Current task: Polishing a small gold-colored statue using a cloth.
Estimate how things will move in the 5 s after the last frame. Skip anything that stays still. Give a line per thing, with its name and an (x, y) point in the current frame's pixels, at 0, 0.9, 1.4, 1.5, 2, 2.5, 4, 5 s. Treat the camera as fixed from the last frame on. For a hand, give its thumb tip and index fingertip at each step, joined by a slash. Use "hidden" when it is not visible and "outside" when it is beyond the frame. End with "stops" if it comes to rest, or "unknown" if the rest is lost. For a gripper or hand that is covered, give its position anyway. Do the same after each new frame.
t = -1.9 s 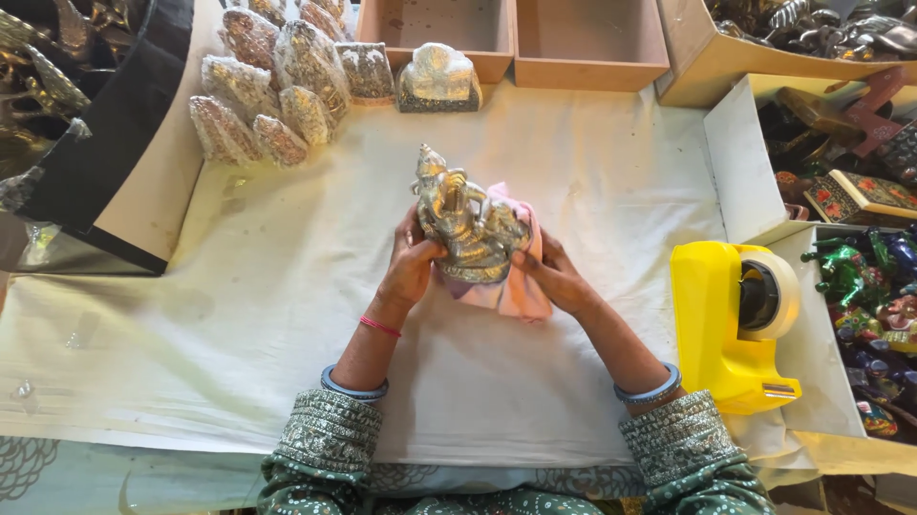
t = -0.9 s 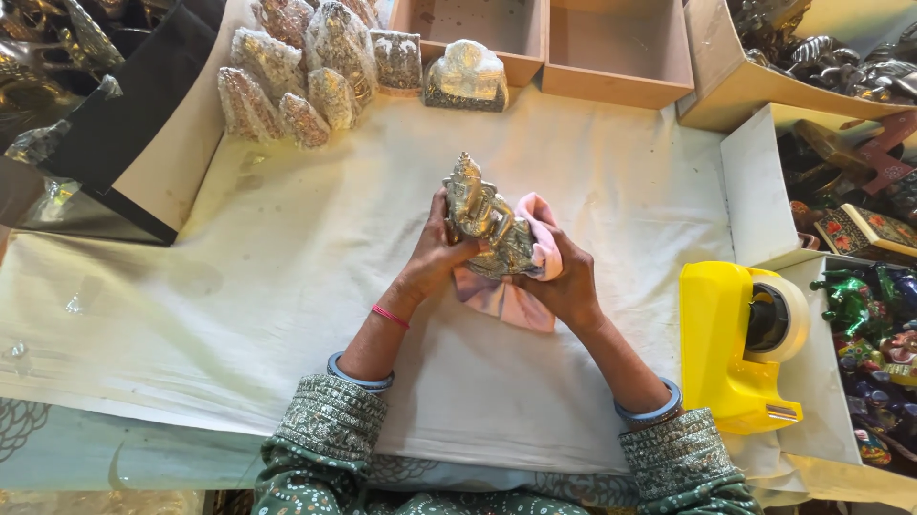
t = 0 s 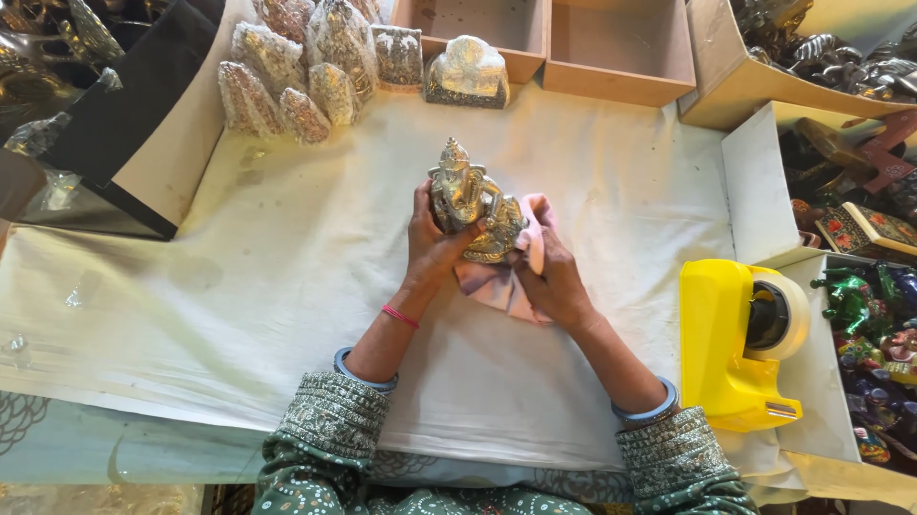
pink polishing cloth: (516, 275) (517, 266) (533, 260) (527, 263) (521, 263) (523, 266) (521, 276) (527, 274)
left hand: (488, 222)/(445, 176) (492, 227)/(444, 179) (461, 228)/(459, 181) (454, 222)/(460, 181) (447, 216)/(458, 185) (447, 218)/(456, 188) (453, 204)/(442, 164) (451, 204)/(445, 160)
right hand: (523, 255)/(522, 220) (529, 268)/(511, 234) (550, 255)/(542, 221) (528, 258)/(525, 222) (521, 260)/(521, 229) (513, 259)/(519, 228) (539, 222)/(517, 222) (500, 181)/(477, 190)

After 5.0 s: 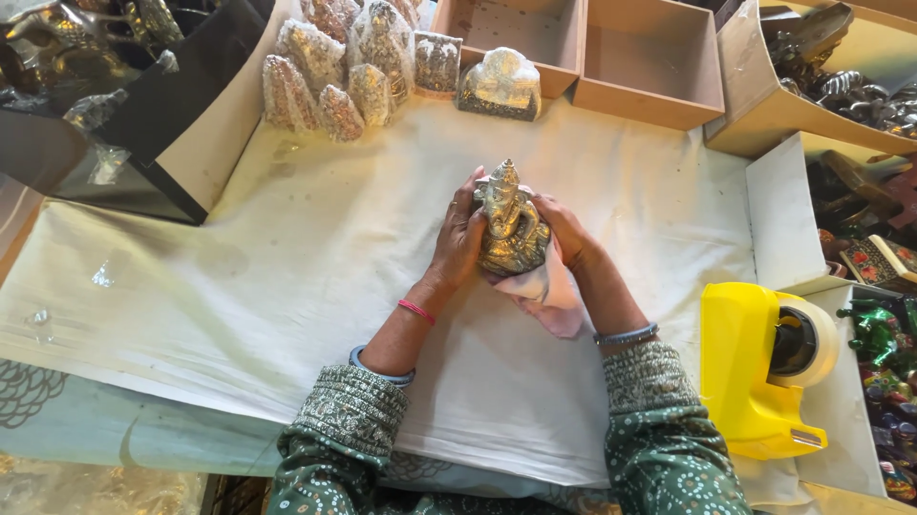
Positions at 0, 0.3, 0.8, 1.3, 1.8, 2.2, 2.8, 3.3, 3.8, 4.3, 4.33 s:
pink polishing cloth: (547, 286) (538, 287) (542, 283) (545, 289) (548, 276) (548, 284) (555, 283) (552, 282) (548, 284) (537, 265) (538, 267)
left hand: (481, 211)/(478, 167) (483, 205)/(483, 172) (486, 201)/(492, 178) (485, 200)/(495, 182) (484, 195)/(487, 161) (480, 191)/(481, 157) (486, 191)/(493, 175) (491, 189)/(494, 176) (488, 185)/(493, 176) (480, 183)/(495, 183) (480, 182)/(495, 184)
right hand: (528, 193)/(503, 200) (546, 211)/(525, 211) (556, 209)/(541, 210) (553, 212)/(544, 221) (564, 198)/(528, 201) (517, 180)/(496, 190) (570, 231)/(550, 226) (561, 256)/(562, 247) (541, 278)/(560, 277) (547, 288)/(536, 262) (546, 290)/(537, 267)

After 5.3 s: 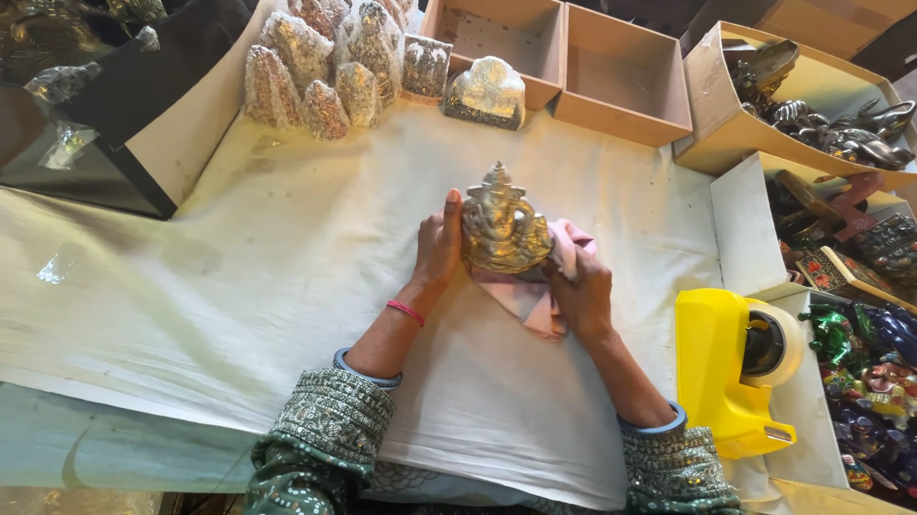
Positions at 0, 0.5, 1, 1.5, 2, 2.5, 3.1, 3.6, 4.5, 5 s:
gold-colored Ganesha statue: (503, 225) (506, 227) (505, 230) (508, 231) (504, 217) (502, 233) (500, 227) (518, 217) (539, 222) (534, 227)
pink polishing cloth: (542, 288) (534, 290) (505, 298) (557, 288) (512, 268) (539, 237) (539, 249) (524, 268) (541, 255) (553, 257)
left hand: (452, 193)/(468, 221) (471, 199)/(475, 222) (470, 197)/(478, 219) (473, 201)/(479, 220) (474, 201)/(483, 217) (479, 201)/(489, 201) (515, 258)/(490, 189) (526, 251)/(494, 209) (538, 255)/(513, 221) (547, 257)/(509, 219)
right hand: (545, 264)/(555, 253) (535, 280)/(553, 277) (499, 317)/(507, 295) (567, 269)/(578, 282) (511, 302)/(507, 263) (533, 229)/(546, 191) (559, 251)/(554, 225) (532, 269)/(514, 238) (540, 248)/(535, 226) (554, 245)/(551, 227)

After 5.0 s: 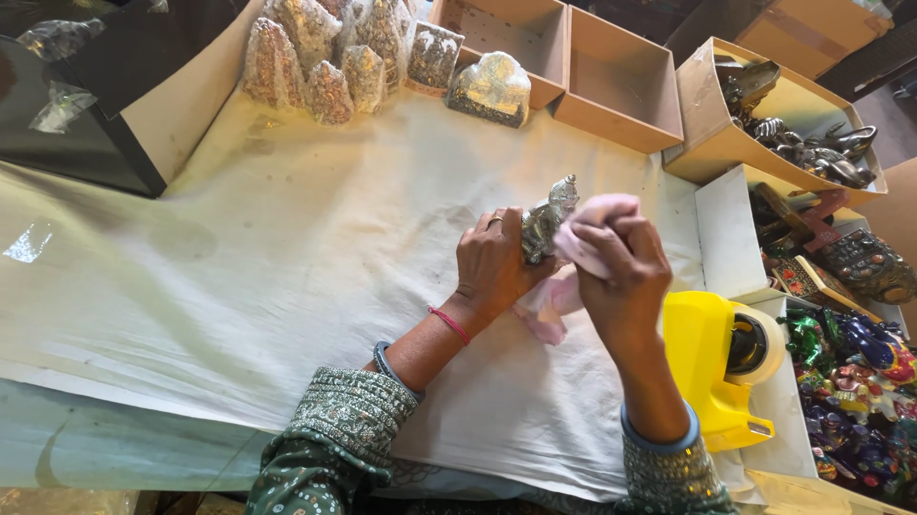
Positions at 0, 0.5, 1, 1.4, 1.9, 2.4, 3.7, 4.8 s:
gold-colored Ganesha statue: (546, 226) (525, 239) (527, 221) (526, 220) (524, 221) (514, 212) (520, 219) (519, 220)
pink polishing cloth: (572, 257) (549, 253) (561, 263) (554, 268) (563, 256) (529, 252) (547, 266) (546, 264)
left hand: (556, 256)/(521, 217) (543, 247)/(514, 211) (537, 252)/(504, 206) (536, 252)/(506, 204) (536, 252)/(503, 204) (520, 242)/(497, 202) (530, 252)/(500, 205) (533, 252)/(499, 204)
right hand: (572, 246)/(572, 227) (551, 218)/(549, 189) (570, 223)/(567, 187) (558, 214)/(555, 194) (578, 222)/(579, 199) (526, 248)/(520, 217) (558, 215)/(562, 194) (557, 228)/(557, 198)

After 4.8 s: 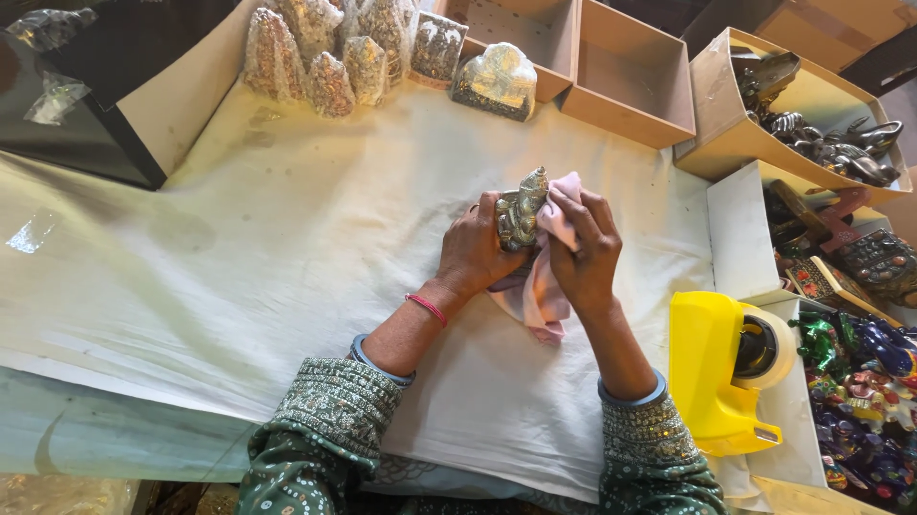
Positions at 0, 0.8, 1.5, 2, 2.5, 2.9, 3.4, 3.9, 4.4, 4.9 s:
pink polishing cloth: (546, 259) (522, 265) (548, 261) (549, 260) (542, 262) (561, 269) (552, 276) (565, 265) (537, 262) (549, 270)
left hand: (534, 247)/(500, 198) (516, 232)/(501, 199) (536, 247)/(505, 198) (537, 248)/(504, 197) (537, 241)/(506, 194) stops
right hand: (557, 222)/(557, 192) (508, 273)/(507, 231) (553, 229)/(551, 201) (549, 243)/(544, 234) (538, 233)/(550, 215) (576, 220)/(578, 205) (558, 236)/(553, 215) (580, 222)/(580, 203) (542, 247)/(532, 221) (552, 225)/(566, 205)

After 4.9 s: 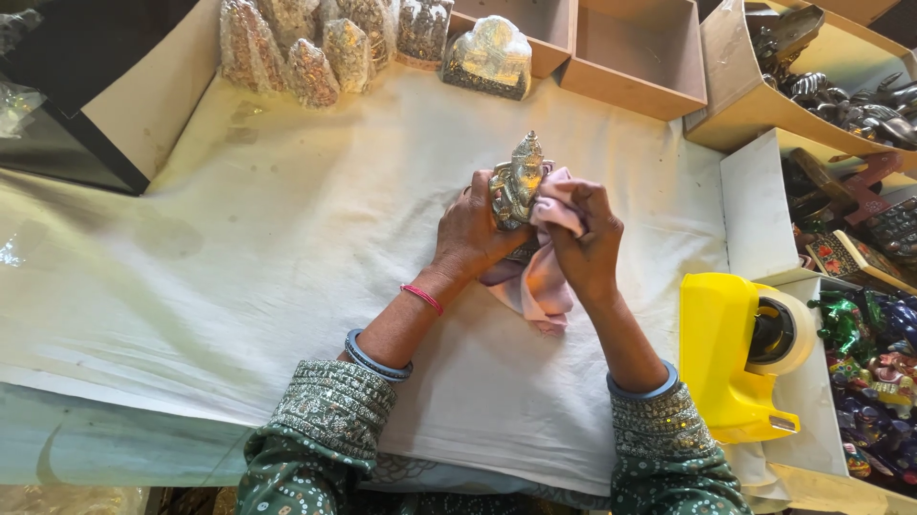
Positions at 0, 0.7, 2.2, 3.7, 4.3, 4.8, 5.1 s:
gold-colored Ganesha statue: (519, 189) (516, 189) (507, 177) (544, 193) (557, 180) (553, 208) (531, 214)
pink polishing cloth: (546, 257) (535, 258) (532, 264) (539, 261) (514, 222) (510, 273) (562, 221)
left hand: (535, 225)/(496, 176) (529, 226)/(495, 176) (526, 208)/(496, 183) (527, 242)/(516, 194) (525, 248)/(518, 199) (516, 241)/(515, 198) (532, 248)/(517, 195)
right hand: (547, 210)/(561, 188) (546, 219)/(546, 208) (542, 210)/(543, 187) (555, 253)/(544, 214) (524, 259)/(520, 202) (529, 275)/(515, 255) (573, 217)/(582, 179)

